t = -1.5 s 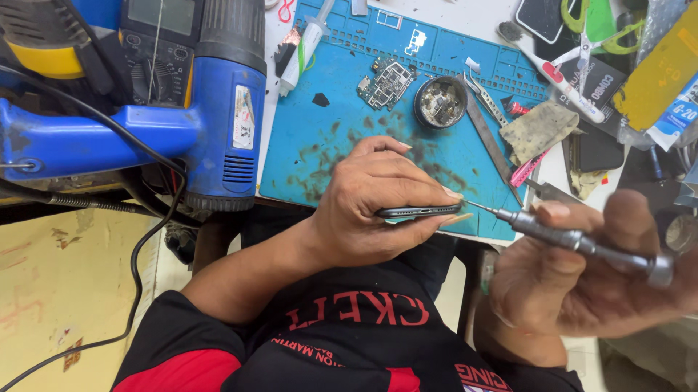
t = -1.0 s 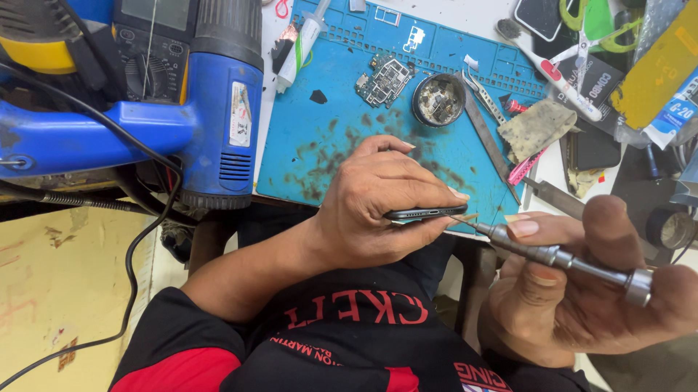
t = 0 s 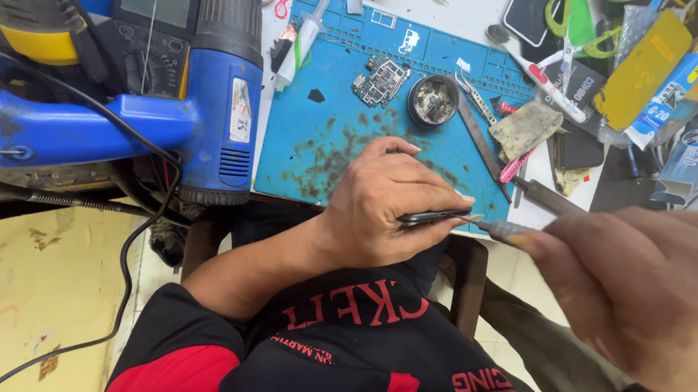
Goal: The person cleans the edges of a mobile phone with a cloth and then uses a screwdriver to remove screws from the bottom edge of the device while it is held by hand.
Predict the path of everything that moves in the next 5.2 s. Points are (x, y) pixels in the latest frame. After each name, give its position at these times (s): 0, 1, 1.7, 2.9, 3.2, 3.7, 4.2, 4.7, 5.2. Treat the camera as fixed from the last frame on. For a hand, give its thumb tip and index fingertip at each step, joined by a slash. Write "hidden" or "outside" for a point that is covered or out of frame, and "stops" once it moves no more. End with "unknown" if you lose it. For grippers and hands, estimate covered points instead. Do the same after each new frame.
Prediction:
smartphone with exposed back and copper coil: (430, 216) (434, 218) (442, 221) (404, 197) (389, 181) (397, 177) (413, 180) (397, 178) (397, 176)
silver precision screwdriver: (523, 235) (530, 246) (527, 250) (530, 250) (523, 238) (547, 202) (514, 136) stops
left hand: (453, 222)/(465, 205) (456, 224)/(470, 206) (472, 225)/(479, 208) (474, 209)/(480, 197) (471, 203)/(481, 187) (458, 199)/(466, 179) (430, 230)/(441, 158) (385, 223)/(388, 194) (385, 222)/(388, 192)
right hand: (523, 254)/(533, 229) (518, 262)/(540, 234) (529, 259)/(548, 251) (521, 261)/(545, 235) (520, 255)/(538, 231) (540, 203)/(551, 191) (496, 175)/(509, 160) (410, 224)/(416, 201) (391, 232)/(399, 198)

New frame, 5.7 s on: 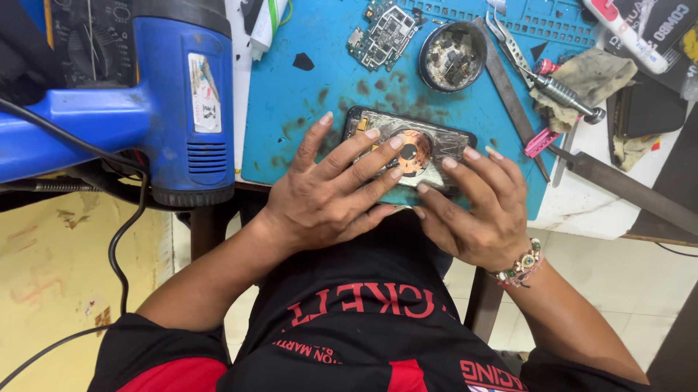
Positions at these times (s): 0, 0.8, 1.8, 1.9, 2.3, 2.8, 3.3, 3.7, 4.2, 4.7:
smartphone with exposed back and copper coil: (408, 151) (409, 152) (408, 158) (411, 159) (417, 157) (413, 152) (414, 149) (419, 155) (405, 166) (405, 166)
left hand: (393, 207)/(396, 170) (389, 209)/(393, 171) (388, 201)/(389, 138) (389, 197)/(385, 133) (402, 198)/(380, 133) (402, 193)/(375, 133) (401, 187)/(372, 134) (400, 195)/(382, 131) (385, 206)/(386, 116) (382, 212)/(378, 112)
right hand: (416, 209)/(418, 190) (427, 200)/(420, 192) (434, 199)/(464, 149) (436, 198)/(460, 152) (436, 179)/(453, 168) (439, 180)/(453, 167) (437, 179)/(458, 168) (546, 117)/(565, 89) (582, 8)/outside (601, 13)/outside

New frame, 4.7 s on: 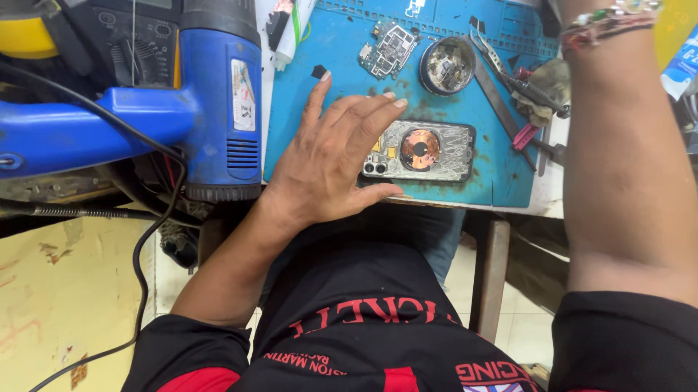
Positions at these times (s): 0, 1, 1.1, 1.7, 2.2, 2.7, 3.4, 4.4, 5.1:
smartphone with exposed back and copper coil: (417, 150) (417, 150) (417, 150) (417, 150) (417, 150) (428, 155) (424, 169) (406, 160) (394, 155)
black phone back panel: hidden (558, 83) (543, 94) (494, 119) (521, 104) (550, 89) stops
pink utility knife: (525, 136) (525, 136) (525, 136) (525, 136) (525, 136) (525, 136) (525, 136) (525, 136) (592, 147)
left hand: (400, 196)/(399, 102) (388, 190)/(376, 139) (384, 192)/(365, 151) (368, 191)/(352, 179) (365, 194)/(350, 182) (400, 235)/(394, 202) (407, 158)/(426, 132) (414, 197)/(425, 139) (459, 210)/(461, 172)
right hand: (553, 31)/(570, 2) (525, 131)/(580, 85) (512, 145)/(567, 93) (487, 164)/(522, 121) (548, 82)/(545, 75) (437, 191)/(461, 135) (518, 148)/(552, 145) (576, 212)/(581, 206) (577, 153)/(568, 152)

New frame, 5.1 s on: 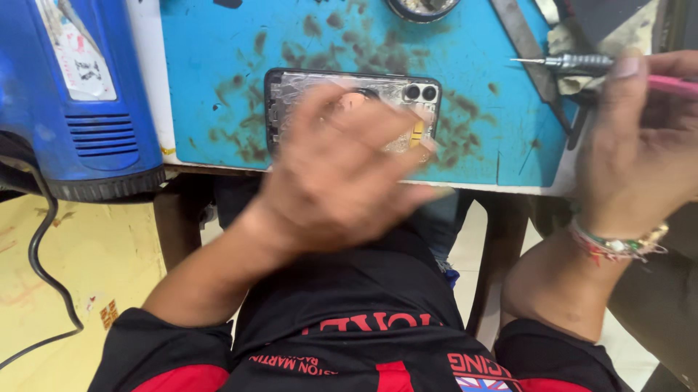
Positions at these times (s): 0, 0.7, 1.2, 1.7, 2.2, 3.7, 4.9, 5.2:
pink utility knife: (671, 86) outside (499, 227) (488, 153) (522, 124) (513, 131) (364, 147) (382, 126)
curved metal tweezers: (548, 10) (548, 10) (548, 10) (548, 10) (548, 10) hidden (497, 135) (523, 123)
left hand: (427, 194)/(428, 140) (573, 206)/(590, 113) (425, 214)/(418, 211) (361, 157)/(349, 160) (378, 144)/(350, 122) (371, 143)/(352, 120) (345, 162)/(348, 115) (359, 153)/(371, 100)
right hand: (643, 96)/(629, 92) (690, 168)/(685, 155) (531, 239)/(541, 211) (490, 156)/(504, 147) (597, 131)/(608, 128) outside (490, 156)/(502, 118) (516, 128)/(536, 121)

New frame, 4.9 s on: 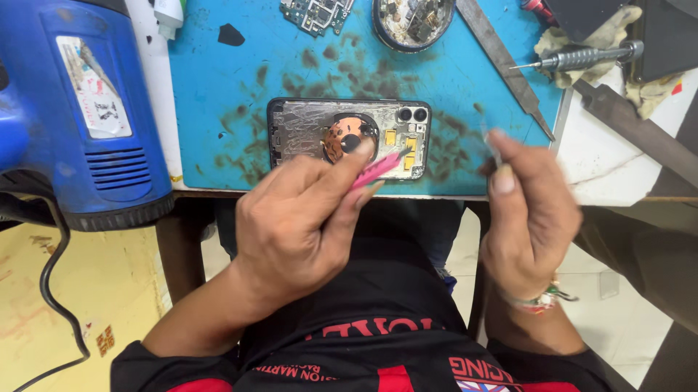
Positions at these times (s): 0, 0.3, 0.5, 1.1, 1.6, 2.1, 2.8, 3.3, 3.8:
pink utility knife: (376, 171) (391, 150) (393, 148) (398, 147) (400, 148) stops
curved metal tweezers: (498, 158) (521, 145) (511, 145) (498, 140) (492, 153) (487, 169) (476, 179) (487, 166) (481, 170)
left hand: (363, 189)/(366, 147) (374, 179)/(386, 133) (375, 179)/(387, 135) (378, 174)/(390, 133) (378, 174)/(391, 135) (380, 173)/(392, 131) (381, 174)/(391, 134) (383, 174)/(394, 136) (378, 175)/(388, 133)
right hand: (493, 176)/(503, 143) (515, 151)/(533, 144) (508, 150)/(532, 138) (500, 140)/(508, 132) (478, 149)/(498, 141) (469, 165)/(492, 160) (458, 172)/(474, 165) (473, 162)/(491, 157) (471, 173)/(485, 162)

